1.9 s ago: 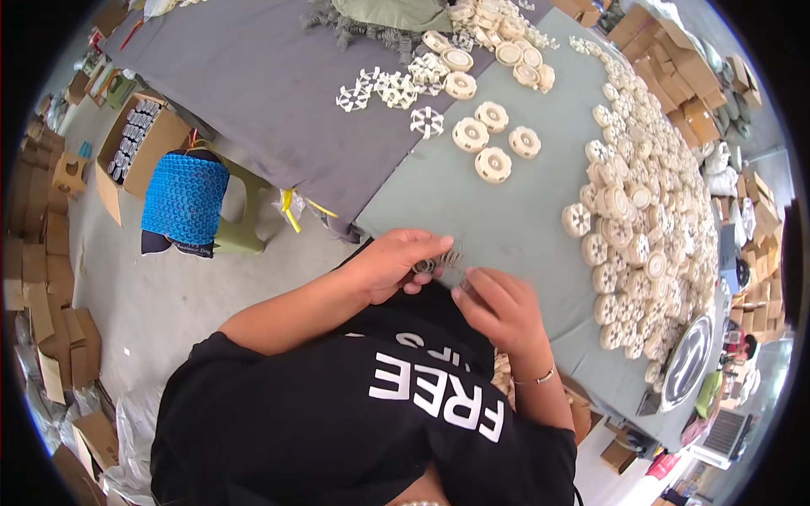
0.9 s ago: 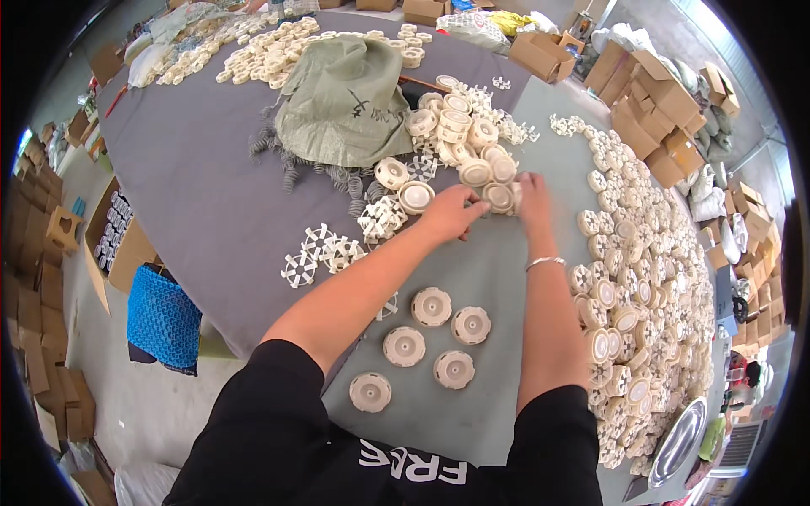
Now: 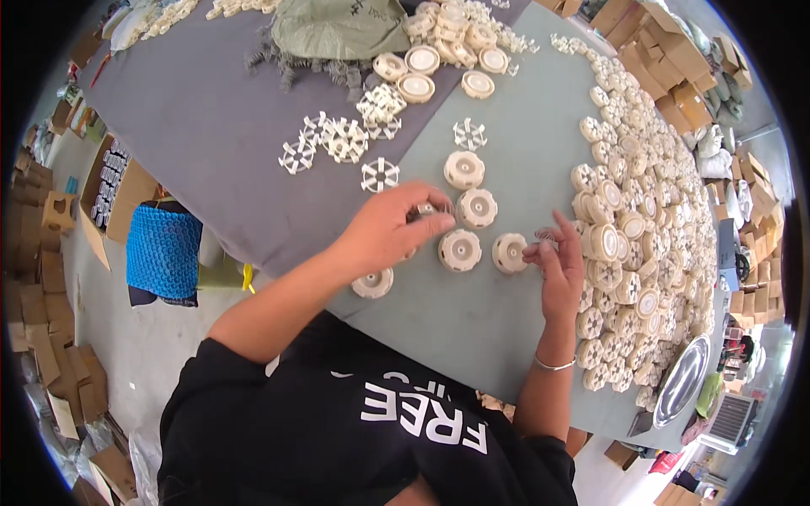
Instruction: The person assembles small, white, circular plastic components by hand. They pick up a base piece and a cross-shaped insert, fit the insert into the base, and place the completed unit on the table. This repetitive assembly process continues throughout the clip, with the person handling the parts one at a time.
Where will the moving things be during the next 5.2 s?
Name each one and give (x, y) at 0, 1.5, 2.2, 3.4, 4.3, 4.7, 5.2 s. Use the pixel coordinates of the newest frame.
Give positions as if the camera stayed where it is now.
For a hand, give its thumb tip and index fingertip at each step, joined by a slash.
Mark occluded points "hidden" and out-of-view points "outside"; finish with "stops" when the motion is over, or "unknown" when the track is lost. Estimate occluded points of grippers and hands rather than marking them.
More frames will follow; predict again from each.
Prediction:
white spoked plastic insert: (470, 133) (470, 133) (470, 133) (470, 133) (525, 225) (509, 293) (508, 308)
bunch of metal springs: (428, 210) (453, 295) (444, 275) (461, 151) (432, 145) hidden hidden
left hand: (445, 224)/(443, 216) (455, 296)/(469, 290) (455, 278)/(460, 271) (483, 163)/(476, 154) (454, 155)/(458, 137) (464, 169)/(460, 153) (503, 261)/(518, 230)
right hand: (538, 244)/(544, 225) (468, 256)/(472, 237) (474, 288)/(482, 262) (498, 146)/(489, 131) (536, 220)/(533, 221) (513, 314)/(523, 286) (511, 329)/(513, 293)

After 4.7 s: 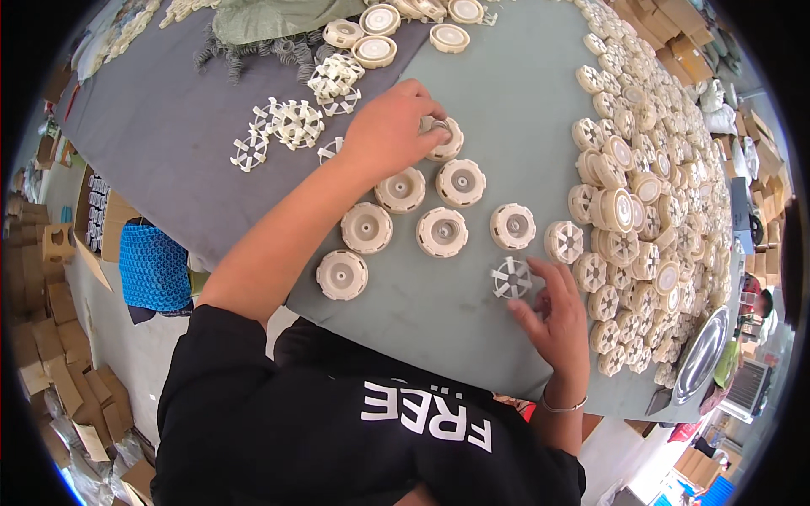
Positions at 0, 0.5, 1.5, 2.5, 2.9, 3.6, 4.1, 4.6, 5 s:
cream round plastic base: (513, 226) (517, 229) (507, 289) hidden hidden hidden hidden hidden hidden
cream round plastic base: (442, 231) (442, 231) (442, 231) (437, 227) (454, 248) (458, 293) (457, 289) (601, 310) hidden
white spoked plastic insert: (510, 278) (509, 296) (516, 289) hidden hidden hidden hidden hidden hidden
white spoked plastic insert: (332, 152) (332, 152) (332, 152) (332, 152) (472, 145) (512, 268) (458, 289) (600, 311) hidden
left hand: (445, 137)/(439, 119) (500, 242)/(515, 204) (502, 311)/(503, 262) (454, 274)/(453, 233) (447, 281)/(454, 222) (462, 309)/(462, 264) (448, 294)/(459, 257) (440, 286)/(467, 264) (448, 302)/(470, 270)
right hand: (515, 302)/(526, 269) (514, 319)/(514, 277) (520, 317)/(531, 274) (385, 175)/(389, 137) (470, 171)/(463, 121) (517, 291)/(526, 244) (462, 315)/(466, 269) (573, 286)/(598, 258) (471, 310)/(472, 272)

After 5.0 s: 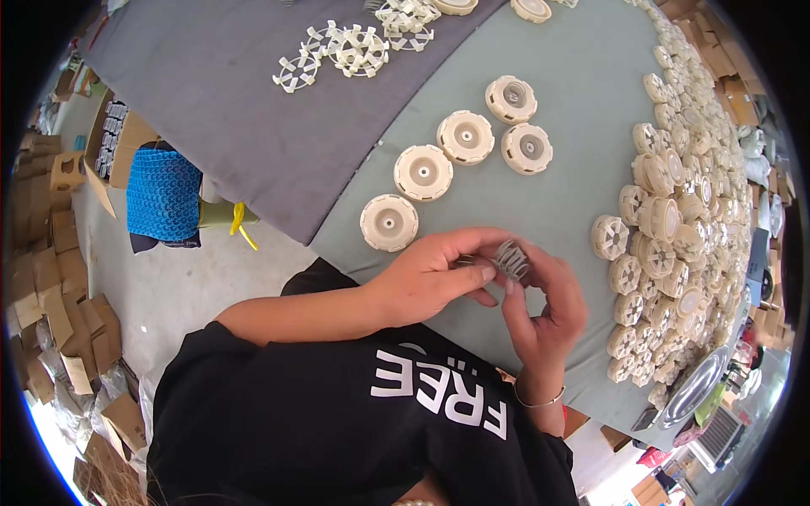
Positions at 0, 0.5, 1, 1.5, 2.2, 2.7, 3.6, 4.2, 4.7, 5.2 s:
cream round plastic base: (532, 9) (532, 9) (532, 9) (532, 9) (532, 9) (532, 9) (532, 9) (532, 9) (533, 11) (585, 137)
cream round plastic base: outside outside outside outside outside outside outside outside outside (493, 18)
bunch of metal springs: (497, 261) (492, 265) (407, 180) (399, 179) (419, 172) (421, 167) (352, 207) hidden hidden hidden
left hand: (495, 271)/(520, 242) (488, 237)/(498, 244) (428, 197)/(434, 165) (427, 190)/(425, 159) (419, 176)/(425, 157) (430, 177)/(435, 152) (379, 217)/(384, 181) (373, 259)/(375, 176) (455, 63)/(452, 24) (484, 32)/(488, 18)
right hand: (512, 284)/(525, 243) (505, 287)/(515, 274) (500, 174)/(491, 154) (473, 146)/(477, 129) (444, 191)/(446, 154) (454, 186)/(452, 150) (428, 182)/(433, 157) (396, 235)/(389, 210) (524, 24)/(538, 6) (597, 132)/(593, 126)

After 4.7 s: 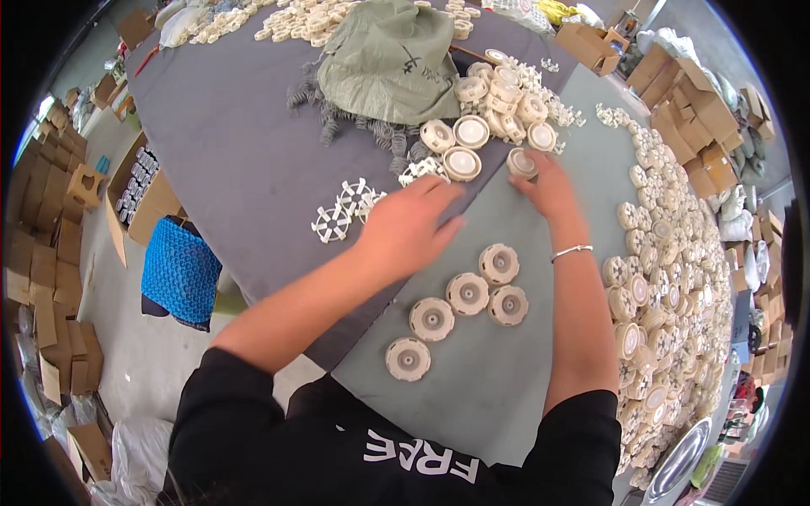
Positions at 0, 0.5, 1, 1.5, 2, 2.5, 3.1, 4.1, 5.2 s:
cream round plastic base: (523, 163) (555, 283) (507, 370) stops
cream round plastic base: (462, 163) (489, 190) (475, 398) stops
white spoked plastic insert: hidden hidden hidden hidden hidden (492, 338) (503, 426) (548, 426) (513, 370)
white spoked plastic insert: hidden hidden hidden hidden hidden hidden (512, 434) (526, 410) (526, 410)
white spoked plastic insert: hidden hidden hidden hidden hidden hidden (499, 428) (478, 433) (478, 433)
left hand: (456, 232)/(456, 198) (480, 204)/(485, 186) (474, 369)/(495, 374) (448, 346)/(457, 314) (385, 219)/(390, 183) (479, 306)/(472, 324) (495, 447)/(492, 423) (488, 374)/(507, 352) (505, 375)/(519, 344)
right hand: (514, 177)/(527, 156) (566, 277)/(563, 270) (486, 409)/(499, 390) (506, 392)/(520, 374) (521, 379)/(532, 363) (512, 416)/(549, 387) (492, 447)/(526, 420) (532, 441)/(556, 408) (506, 394)/(525, 359)

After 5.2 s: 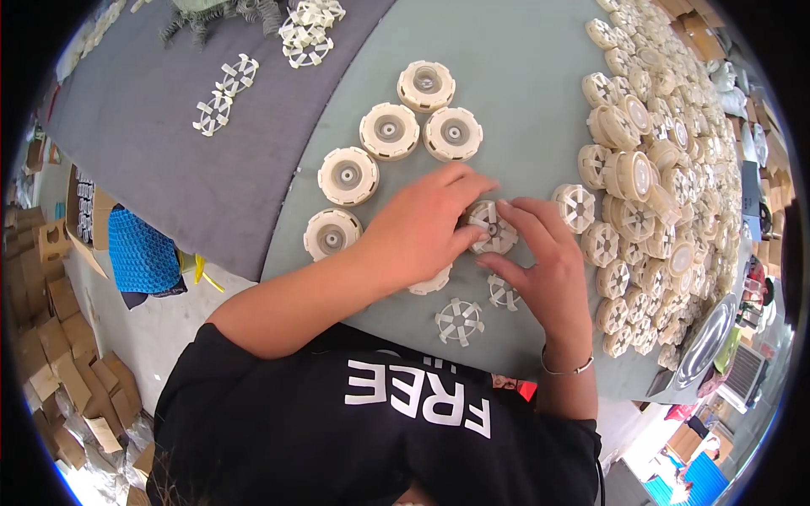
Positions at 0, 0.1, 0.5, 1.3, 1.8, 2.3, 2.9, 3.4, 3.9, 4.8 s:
cream round plastic base: (453, 134) (453, 134) (453, 134) (483, 227) (485, 225) (536, 221) hidden hidden hidden hidden
cream round plastic base: (427, 86) (427, 86) (427, 86) (427, 86) (427, 86) (427, 86) (476, 165) (491, 240) (493, 239) hidden
white spoked plastic insert: (504, 291) (504, 291) (503, 290) (528, 271) (495, 226) (537, 224) hidden hidden hidden hidden
white spoked plastic insert: (459, 321) (459, 321) (459, 321) (459, 321) (459, 321) (459, 321) (519, 300) (535, 287) (498, 240) hidden
left hand: (480, 236)/(491, 190) (477, 231)/(491, 177) (430, 308)/(438, 247) (472, 245)/(501, 196) (477, 230)/(484, 194) (444, 191)/(451, 142) (464, 186)/(476, 133) (480, 269)/(499, 209) (491, 252)/(490, 206) outside
right hand: (489, 261)/(503, 210) (508, 255)/(524, 210) (506, 313)/(519, 274) (528, 298)/(543, 250) (496, 263)/(510, 206) (537, 247)/(570, 203) (515, 310)/(523, 292) (527, 310)/(545, 262) (487, 270)/(516, 226) (500, 8)/outside

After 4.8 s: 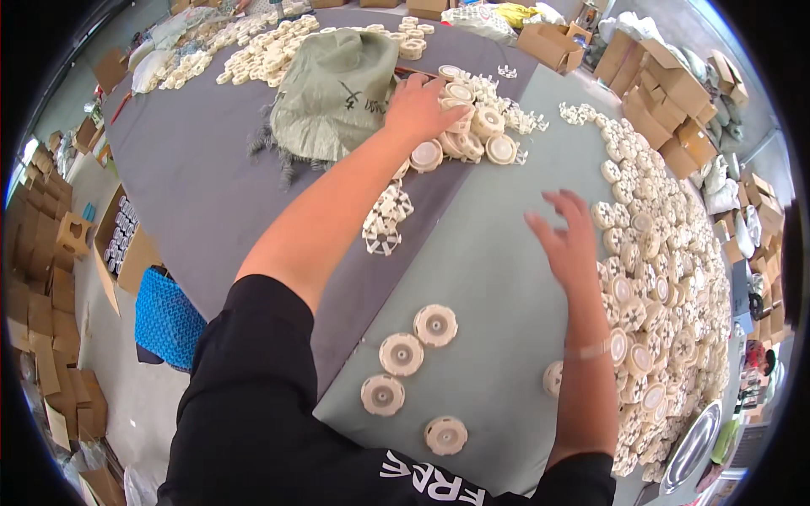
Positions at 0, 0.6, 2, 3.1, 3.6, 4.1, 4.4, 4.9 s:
bunch of metal springs: hidden hidden (274, 201) (466, 422) (435, 440) (444, 442) (444, 471) (434, 454)
metal coil spring: hidden hidden hidden hidden (508, 414) (504, 365) stops
cream round plastic base: hidden hidden (545, 336) hidden (491, 417) stops
bunch of cream round bases: (466, 126) (480, 176) (460, 284) stops
left hand: (465, 113)/(440, 83) (465, 184)/(474, 164) (280, 189)/(280, 173) (475, 436)/(477, 418) (443, 402)/(469, 429) (458, 422)/(473, 425) (473, 458)/(474, 469) (449, 462)/(462, 439)
right hand: (529, 220)/(547, 197) (496, 200)/(503, 167) (556, 314)/(543, 324) (488, 439)/(493, 412) (515, 417)/(515, 389) (501, 373)/(510, 354) (487, 446)/(500, 429) (480, 447)/(486, 427)

